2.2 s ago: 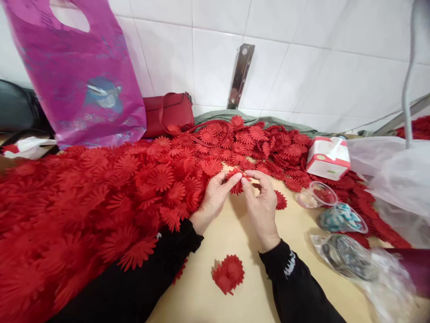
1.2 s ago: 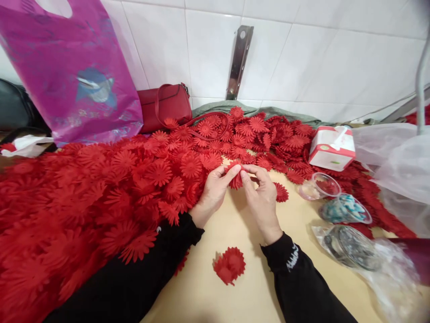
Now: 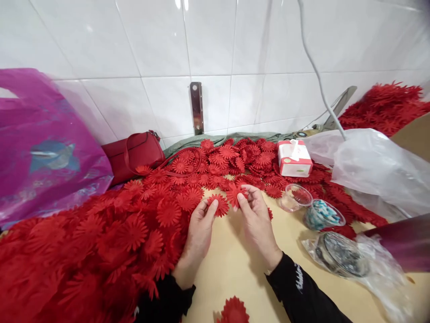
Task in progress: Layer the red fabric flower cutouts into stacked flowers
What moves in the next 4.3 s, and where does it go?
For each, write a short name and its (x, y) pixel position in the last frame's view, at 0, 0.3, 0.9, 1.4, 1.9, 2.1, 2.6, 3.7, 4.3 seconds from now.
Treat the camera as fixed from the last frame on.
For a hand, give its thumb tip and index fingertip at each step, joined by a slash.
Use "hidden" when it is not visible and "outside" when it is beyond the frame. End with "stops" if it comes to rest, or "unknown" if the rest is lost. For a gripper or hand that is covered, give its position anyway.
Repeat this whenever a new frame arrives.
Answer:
left hand: (220, 201)/(220, 199) (221, 200)/(220, 198) (232, 208)/(229, 199) (224, 202)/(222, 197) (222, 205)/(221, 198) (226, 205)/(224, 198) (223, 203)/(225, 200) (224, 208)/(222, 203) (225, 206)/(222, 203)
right hand: (239, 192)/(241, 189) (238, 193)/(236, 201) (233, 197)/(232, 200) (243, 192)/(243, 197) (224, 209)/(217, 193) (229, 199)/(233, 187) (242, 191)/(246, 181) (221, 212)/(209, 199) (227, 211)/(223, 205)

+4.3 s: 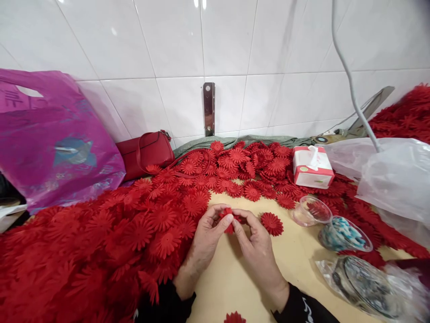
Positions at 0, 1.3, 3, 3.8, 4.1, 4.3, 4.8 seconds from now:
red fabric flower cutouts: (228, 220) (226, 210) (216, 217) (227, 217) (237, 220) (228, 212) (226, 221)
left hand: (232, 214)/(229, 210) (227, 211)/(220, 198) (234, 219)/(227, 203) (233, 216)/(229, 222) (235, 218)/(231, 223) (229, 211)/(226, 219) (233, 219)/(231, 222)
right hand: (234, 220)/(230, 213) (251, 211)/(256, 202) (231, 230)/(228, 206) (235, 219)/(232, 213) (253, 209)/(252, 213) (264, 205)/(272, 201) (217, 239)/(217, 215)

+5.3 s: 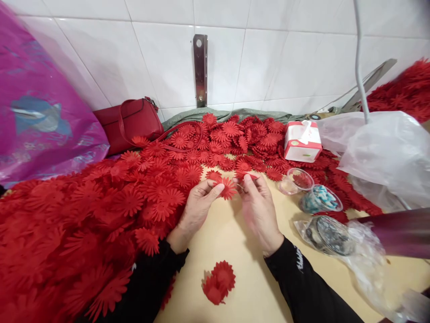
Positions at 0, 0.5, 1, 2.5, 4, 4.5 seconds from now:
red fabric flower cutouts: (228, 188) (235, 180) hidden hidden hidden hidden
left hand: (225, 185)/(222, 190) (213, 183)/(211, 172) (204, 181)/(204, 174) (231, 192)/(230, 182) (220, 108)/(238, 108) (241, 195)/(248, 209)
right hand: (245, 176)/(245, 179) (234, 181)/(241, 172) (253, 185)/(248, 178) (244, 180)/(244, 178) (189, 226)/(201, 240) (262, 150)/(254, 176)

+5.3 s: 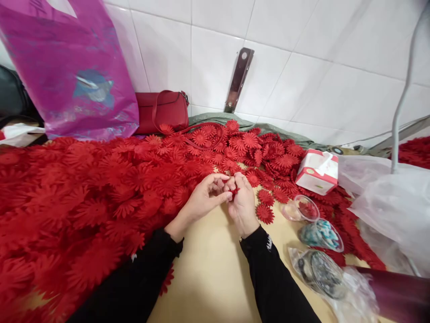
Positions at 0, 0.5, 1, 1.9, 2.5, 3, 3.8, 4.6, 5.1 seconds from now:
red fabric flower cutout bunch: (233, 191) (223, 181) (223, 180) (223, 183) (228, 184) (223, 178) (237, 185) (229, 179) (228, 180)
left hand: (232, 195)/(230, 184) (220, 177)/(215, 178) (216, 175)/(213, 174) (223, 183)/(217, 170) (226, 183)/(227, 179) (221, 178)/(217, 176) (223, 180)/(221, 180) (227, 185)/(222, 178) (225, 183)/(222, 183)
right hand: (236, 169)/(237, 182) (224, 182)/(231, 164) (223, 184)/(219, 179) (222, 188)/(218, 176) (229, 182)/(225, 195) (231, 182)/(224, 182) (233, 180)/(235, 174) (244, 182)/(233, 172) (226, 184)/(227, 174)

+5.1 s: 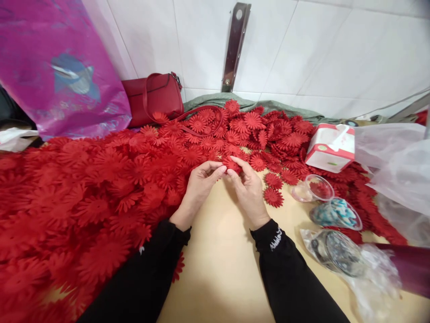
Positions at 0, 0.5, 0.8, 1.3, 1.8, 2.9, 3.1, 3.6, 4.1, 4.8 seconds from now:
red fabric flower cutout bunch: (231, 166) (233, 174) (229, 166) (227, 164) (225, 169) (235, 172) (225, 169) (214, 165) (229, 172) (209, 163)
left hand: (228, 169)/(225, 169) (229, 168)/(224, 175) (227, 166)/(221, 174) (231, 171)/(226, 166) (229, 170)/(223, 172) (232, 176)/(232, 169) (227, 171)/(229, 170) (220, 163)/(217, 168) (231, 170)/(223, 177) (216, 164)/(208, 151)
right hand: (229, 170)/(229, 160) (231, 169)/(231, 181) (232, 170)/(237, 156) (233, 170)/(230, 171) (231, 169)/(227, 170) (243, 162)/(240, 171) (248, 161)/(238, 171) (239, 166)/(236, 168) (238, 167)/(239, 169) (242, 166)/(244, 164)

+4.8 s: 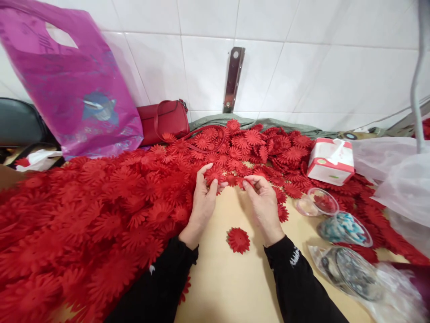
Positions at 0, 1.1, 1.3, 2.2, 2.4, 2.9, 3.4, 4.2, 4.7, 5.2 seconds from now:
red fabric flower cutout bunch: (214, 178) (238, 187) (255, 182) (234, 185) (231, 184) (248, 180) (229, 182) hidden hidden hidden
red fabric flower stack: (239, 240) (239, 240) (239, 240) (239, 240) (239, 240) (239, 240) (239, 240) (237, 227) (243, 189) (237, 183)
left hand: (220, 179)/(213, 167) (238, 186)/(237, 193) (231, 181)/(230, 187) (232, 186)/(228, 191) (233, 186)/(228, 190) (212, 177)/(202, 166) (223, 181)/(223, 179) (223, 186)/(230, 181) (242, 192)/(238, 185) (239, 189)/(232, 182)
right hand: (245, 181)/(247, 179) (248, 179)/(250, 183) (258, 177)/(259, 181) (241, 183)/(243, 175) (236, 184)/(237, 181) (250, 178)/(255, 178) (241, 183)/(249, 176) (235, 233)/(233, 223) (239, 194)/(252, 177) (241, 186)/(239, 186)

